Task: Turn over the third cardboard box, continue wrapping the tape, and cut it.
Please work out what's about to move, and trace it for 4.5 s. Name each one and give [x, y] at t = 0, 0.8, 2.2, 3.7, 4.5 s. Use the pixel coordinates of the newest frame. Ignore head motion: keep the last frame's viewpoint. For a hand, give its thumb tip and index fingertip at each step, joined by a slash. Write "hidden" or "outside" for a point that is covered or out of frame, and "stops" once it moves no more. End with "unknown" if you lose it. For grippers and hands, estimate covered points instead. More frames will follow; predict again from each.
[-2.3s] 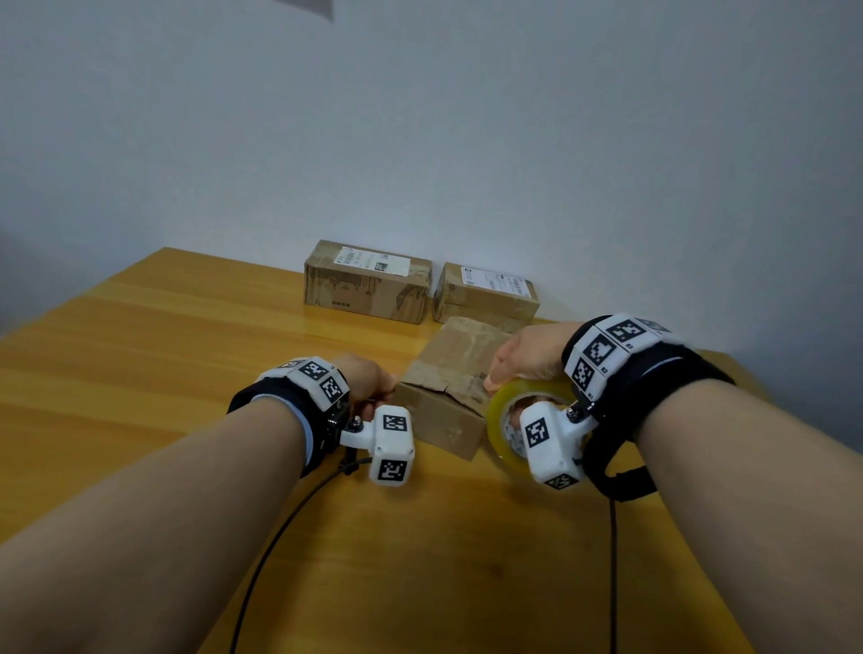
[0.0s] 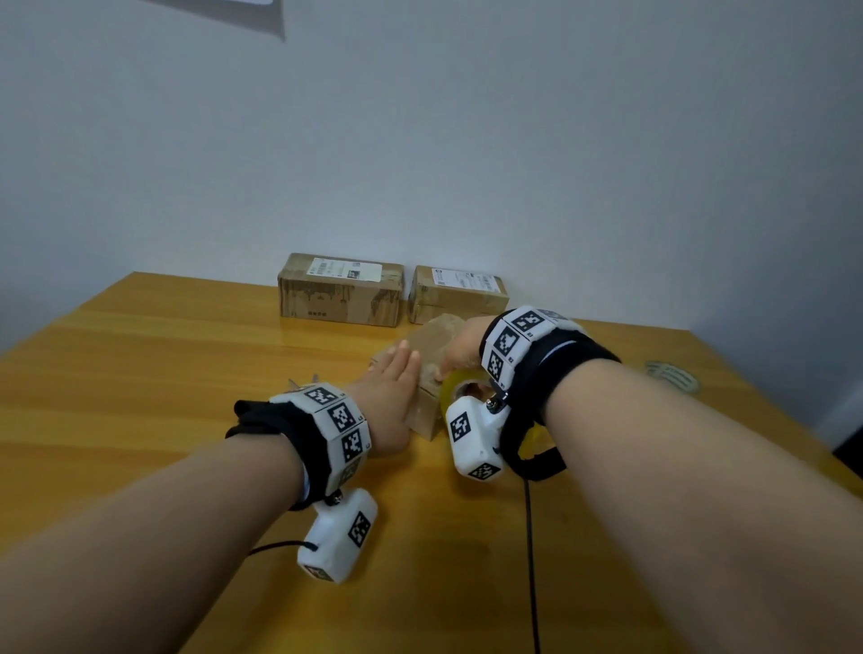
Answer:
cardboard box with white 8.2 print: [429, 367] [440, 361] [435, 343] [394, 354] [422, 340]
yellowish packing tape roll: [472, 402] [476, 433] [472, 400] [469, 404] [409, 429]
left hand: [396, 420]/[419, 348] [394, 399]/[439, 345] [428, 373]/[426, 327] [386, 365]/[373, 323] [363, 360]/[403, 321]
right hand: [445, 365]/[468, 357] [436, 385]/[461, 379] [427, 353]/[442, 374] [427, 352]/[419, 350] [386, 370]/[386, 369]

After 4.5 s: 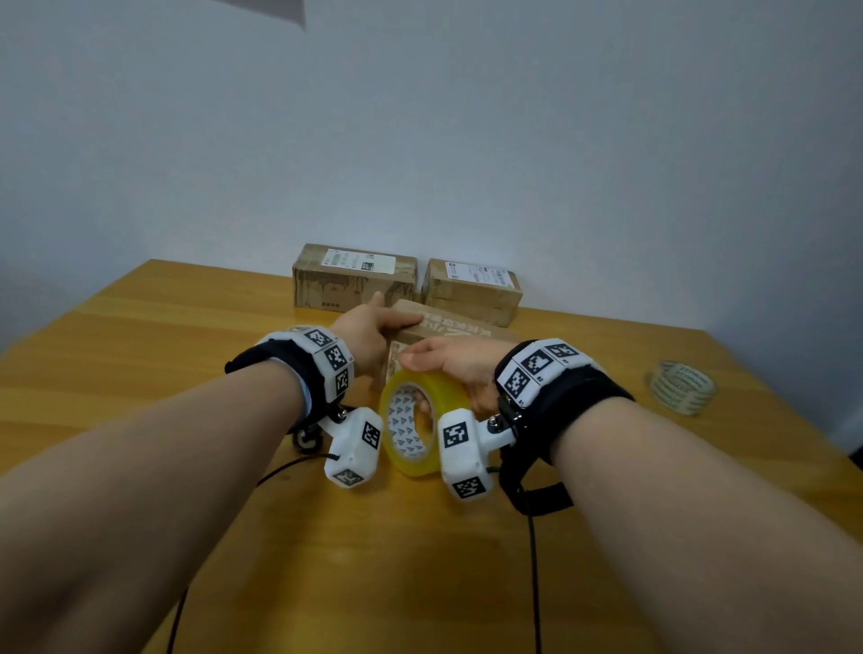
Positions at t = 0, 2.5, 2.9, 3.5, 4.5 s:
cardboard box with white 8.2 print: [438, 334] [369, 292] stops
yellowish packing tape roll: [423, 422] [372, 356] [371, 357] [366, 362] [374, 367]
black-handled scissors: [307, 437] hidden [453, 355] [399, 309] [428, 351]
left hand: [379, 353]/[419, 315] [348, 310]/[344, 314] [351, 314]/[357, 320] [355, 314]/[354, 314] [354, 316]/[370, 320]

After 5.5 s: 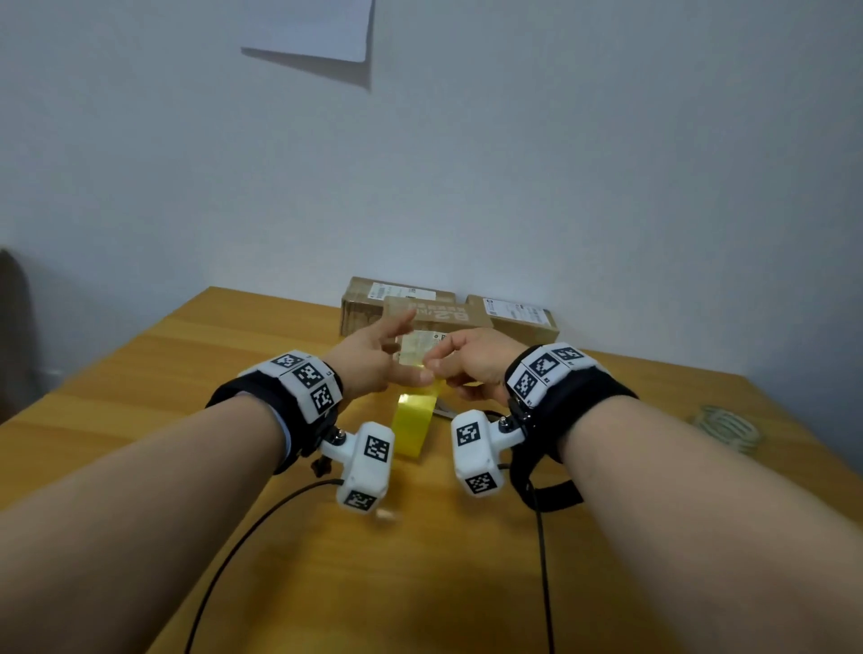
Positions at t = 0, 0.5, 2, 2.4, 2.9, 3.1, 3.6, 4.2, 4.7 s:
cardboard box with white 8.2 print: [429, 330] [429, 330] [421, 334] [430, 336] [428, 338] [430, 340] [461, 349] [478, 323] [458, 336]
yellowish packing tape roll: [415, 415] [425, 387] [356, 344] [354, 369] stops
left hand: [431, 380]/[413, 314] [453, 408]/[417, 340] [344, 344]/[335, 306] [416, 327]/[402, 310] [413, 327]/[405, 314] [398, 330]/[404, 315] [419, 365]/[398, 309] [408, 371]/[405, 306] [455, 350]/[421, 299]
right hand: [429, 373]/[429, 365] [430, 351]/[441, 362] [411, 318]/[420, 309] [444, 334]/[441, 320] [420, 332]/[437, 321] [446, 331]/[438, 322] [483, 343]/[513, 339] [520, 263]/[502, 310] [480, 258]/[484, 301]

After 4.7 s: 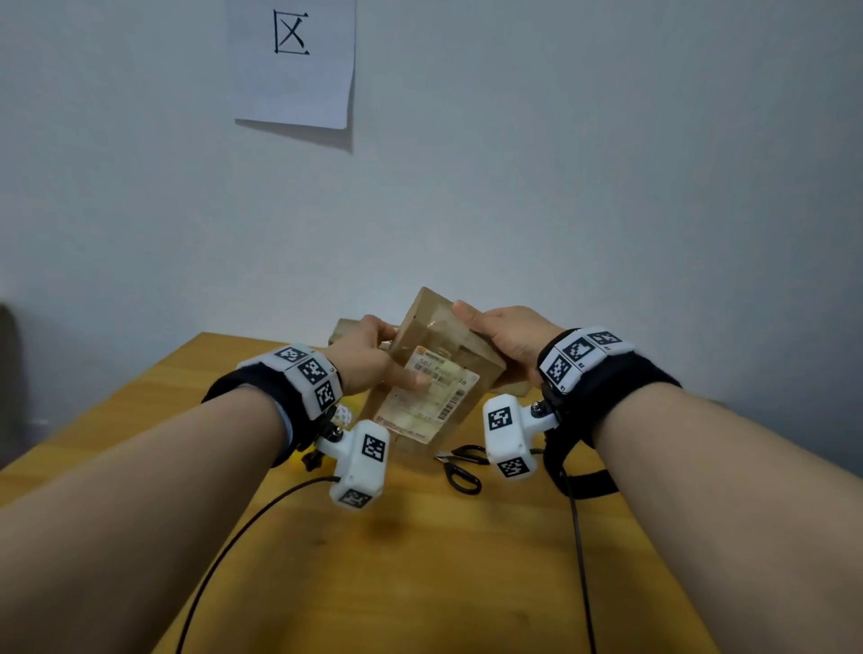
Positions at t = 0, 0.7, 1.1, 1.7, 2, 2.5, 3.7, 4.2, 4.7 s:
cardboard box with white 8.2 print: [431, 375] [425, 401] [425, 420] [415, 428] [416, 431] [420, 431] [423, 423] [433, 460] [427, 465]
left hand: [429, 388]/[399, 341] [419, 407]/[399, 359] [416, 421]/[401, 368] [426, 382]/[402, 372] [409, 370]/[404, 375] [417, 366]/[423, 377] [386, 371]/[385, 404] [378, 435]/[372, 441] [374, 429]/[369, 444]
right hand: [448, 303]/[457, 341] [420, 339]/[432, 343] [405, 357]/[427, 351] [420, 356]/[418, 355] [420, 356]/[418, 358] [390, 367]/[400, 357] [425, 417]/[457, 423] [444, 434]/[481, 437] [422, 453]/[460, 440]

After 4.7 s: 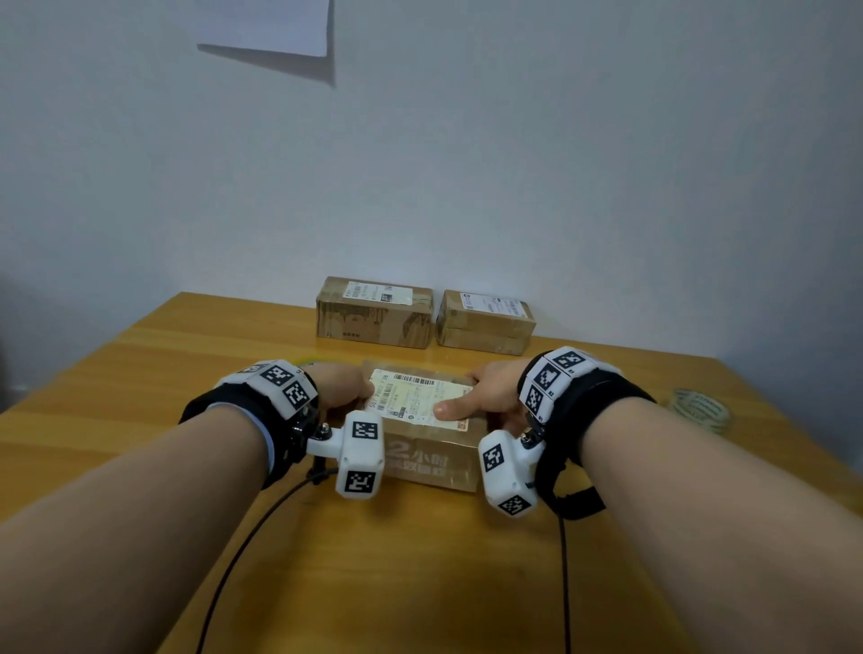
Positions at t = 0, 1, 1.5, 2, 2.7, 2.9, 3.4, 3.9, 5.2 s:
yellowish packing tape roll: [310, 365] [318, 389] [301, 321] [391, 310] [402, 353] [402, 369] [393, 382] [404, 366] [427, 333]
left hand: [367, 390]/[362, 405] [311, 409]/[315, 403] [304, 338]/[299, 336] [309, 314]/[336, 295] [363, 325]/[390, 312] [375, 345]/[396, 332] [371, 349]/[379, 343] [339, 330]/[346, 296] [369, 287]/[353, 289]
right hand: [419, 414]/[457, 401] [440, 405]/[481, 398] [383, 331]/[392, 333] [396, 315]/[397, 309] [409, 359]/[406, 345] [414, 371]/[404, 359] [408, 382]/[398, 368] [401, 357]/[404, 352] [401, 282]/[425, 309]

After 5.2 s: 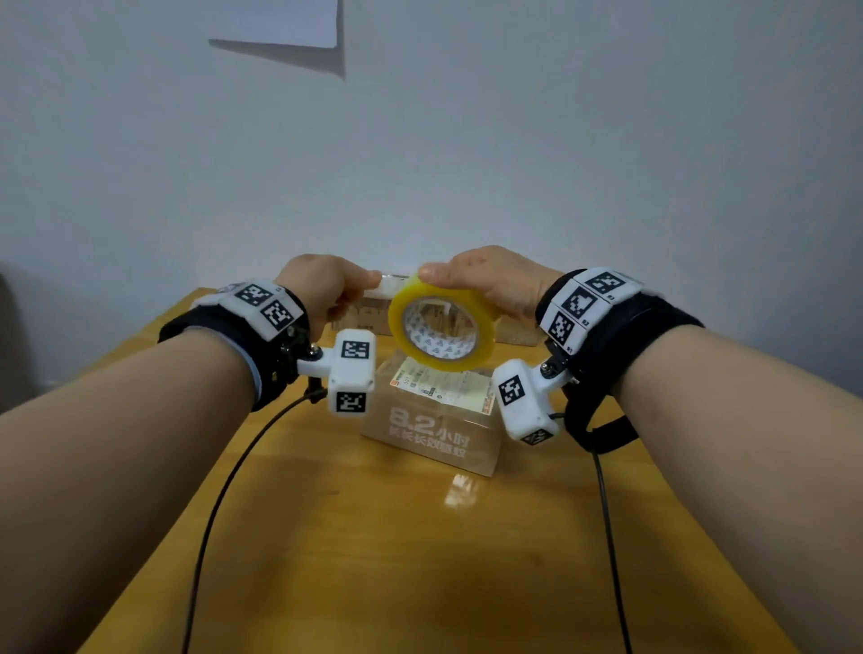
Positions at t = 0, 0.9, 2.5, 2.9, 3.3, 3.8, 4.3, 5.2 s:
cardboard box with white 8.2 print: [436, 415] [436, 415] [436, 415] [411, 407] [392, 398] [401, 397] [401, 397] [422, 406]
yellowish packing tape roll: [442, 324] [484, 363] [480, 373] [447, 361] [426, 354] [465, 378] [463, 374] [439, 340]
left hand: [383, 279]/[367, 281] [357, 349]/[348, 352] [378, 356]/[369, 345] [393, 372]/[366, 334] [366, 362]/[361, 328] [370, 360]/[368, 328] [367, 360]/[357, 330] [380, 383]/[368, 394]
right hand: [415, 273]/[439, 300] [443, 317]/[470, 342] [444, 326]/[464, 350] [425, 313]/[425, 313] [392, 312]/[403, 339] [422, 337]/[439, 355] [408, 323]/[437, 348] [415, 291]/[423, 301]

